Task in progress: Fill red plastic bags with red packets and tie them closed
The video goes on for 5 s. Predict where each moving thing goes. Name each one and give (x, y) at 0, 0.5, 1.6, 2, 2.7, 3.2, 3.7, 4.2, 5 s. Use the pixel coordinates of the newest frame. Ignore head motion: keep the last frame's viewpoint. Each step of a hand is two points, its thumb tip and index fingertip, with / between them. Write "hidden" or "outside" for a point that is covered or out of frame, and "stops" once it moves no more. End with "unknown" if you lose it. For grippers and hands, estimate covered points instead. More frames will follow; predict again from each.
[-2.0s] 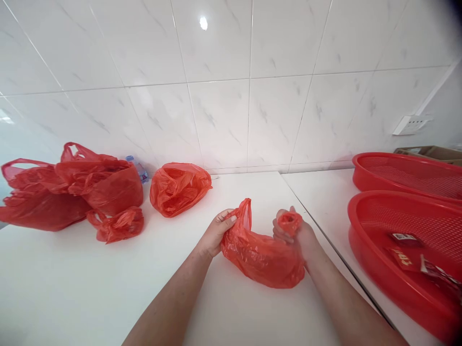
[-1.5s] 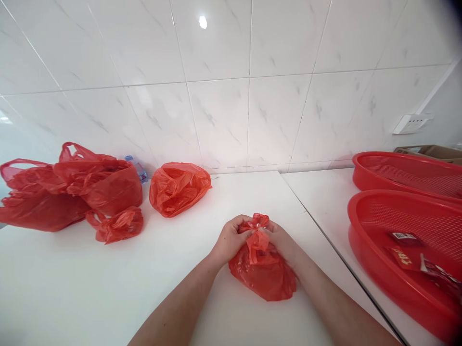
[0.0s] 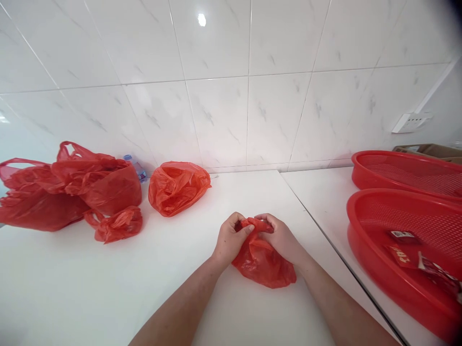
red plastic bag: (263, 257) (269, 251) (257, 231) (226, 214) (126, 230) stops
red plastic bag: hidden hidden hidden hidden hidden hidden (184, 188) (258, 214) (263, 203)
left hand: (251, 226)/(246, 228) (246, 234)/(253, 234) (253, 238)/(241, 205) (210, 213)/(211, 200) (163, 209)/(156, 199) (200, 206)/(194, 194) (195, 205)/(186, 190) (240, 233)/(248, 216) (219, 213)/(212, 194)
right hand: (260, 232)/(256, 221) (273, 215)/(267, 213) (267, 217)/(265, 209) (265, 218)/(260, 213) (262, 220)/(258, 219) (261, 221)/(257, 219) (260, 221)/(256, 220) (275, 208)/(258, 215) (289, 211)/(291, 207)

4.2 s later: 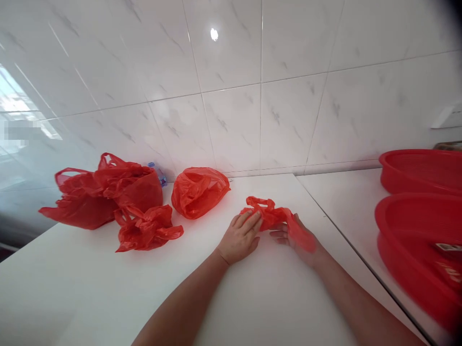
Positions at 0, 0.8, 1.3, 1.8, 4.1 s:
red plastic bag: (274, 219) (279, 208) (270, 213) hidden (261, 227)
left hand: (256, 237)/(263, 220) (234, 217)/(227, 198) (243, 220)/(224, 199) unknown
right hand: (292, 213)/(274, 219) (308, 216)/(309, 212) (294, 222)/(292, 220) (300, 217)/(298, 215) unknown

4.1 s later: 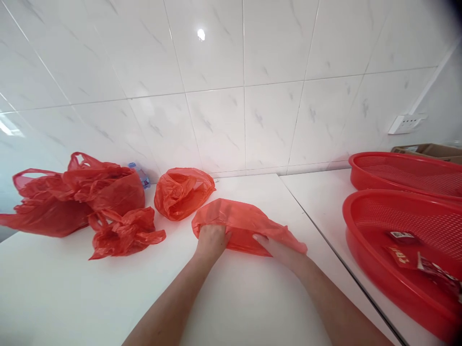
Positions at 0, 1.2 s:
red plastic bag: (244, 226) (251, 244)
left hand: (232, 229)/(232, 216) (242, 253)/(239, 219)

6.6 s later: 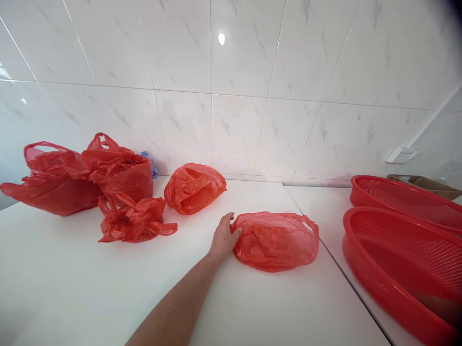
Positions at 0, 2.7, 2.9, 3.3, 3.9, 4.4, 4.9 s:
red plastic bag: (275, 241) (279, 244) (278, 244) (278, 244) (273, 244) (271, 241) (258, 222)
red packets with gold and white print: hidden hidden hidden hidden (316, 248) (273, 221) (273, 221)
left hand: (239, 228)/(234, 214) (243, 232)/(237, 215) (243, 232)/(237, 215) (243, 232)/(236, 215) (243, 232)/(237, 215) (251, 250)/(242, 215) (235, 231)/(236, 216)

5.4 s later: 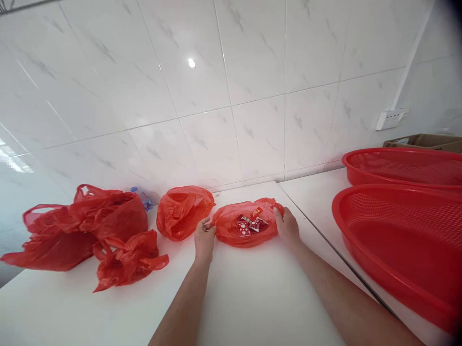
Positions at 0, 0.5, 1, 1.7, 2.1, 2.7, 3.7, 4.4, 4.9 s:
red plastic bag: (245, 224) (246, 217) (252, 226) (251, 245) (251, 246) (254, 253) (260, 257) (258, 259) (264, 256)
left hand: (215, 225)/(210, 218) (209, 199)/(197, 189) (231, 220)/(233, 213) (236, 233)/(240, 235) (236, 236)/(239, 232) (236, 228)/(235, 236) (249, 235)/(252, 235) (240, 233)/(243, 228) (249, 244)/(255, 237)
right hand: (277, 207)/(273, 211) (276, 209)/(269, 204) (270, 214)/(262, 215) (269, 213)/(276, 228) (266, 216)/(265, 221) (267, 211)/(263, 232) (251, 228)/(255, 237) (253, 245)/(247, 230) (265, 234)/(260, 234)

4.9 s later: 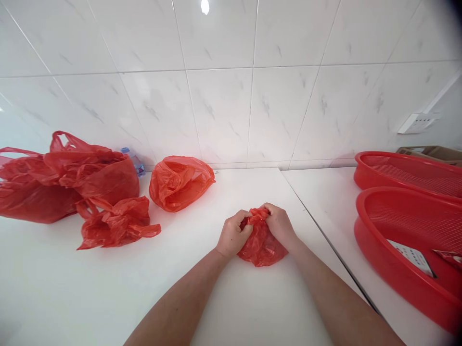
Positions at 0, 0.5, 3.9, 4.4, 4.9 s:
red plastic bag: (123, 224) (123, 224) (107, 256) hidden hidden
red plastic bag: (261, 240) (261, 239) (95, 228) hidden hidden
left hand: (248, 227)/(255, 221) (243, 227)/(253, 224) (85, 236)/(87, 233) unknown
right hand: (265, 219)/(260, 218) (265, 218)/(259, 207) (264, 214)/(262, 211) stops

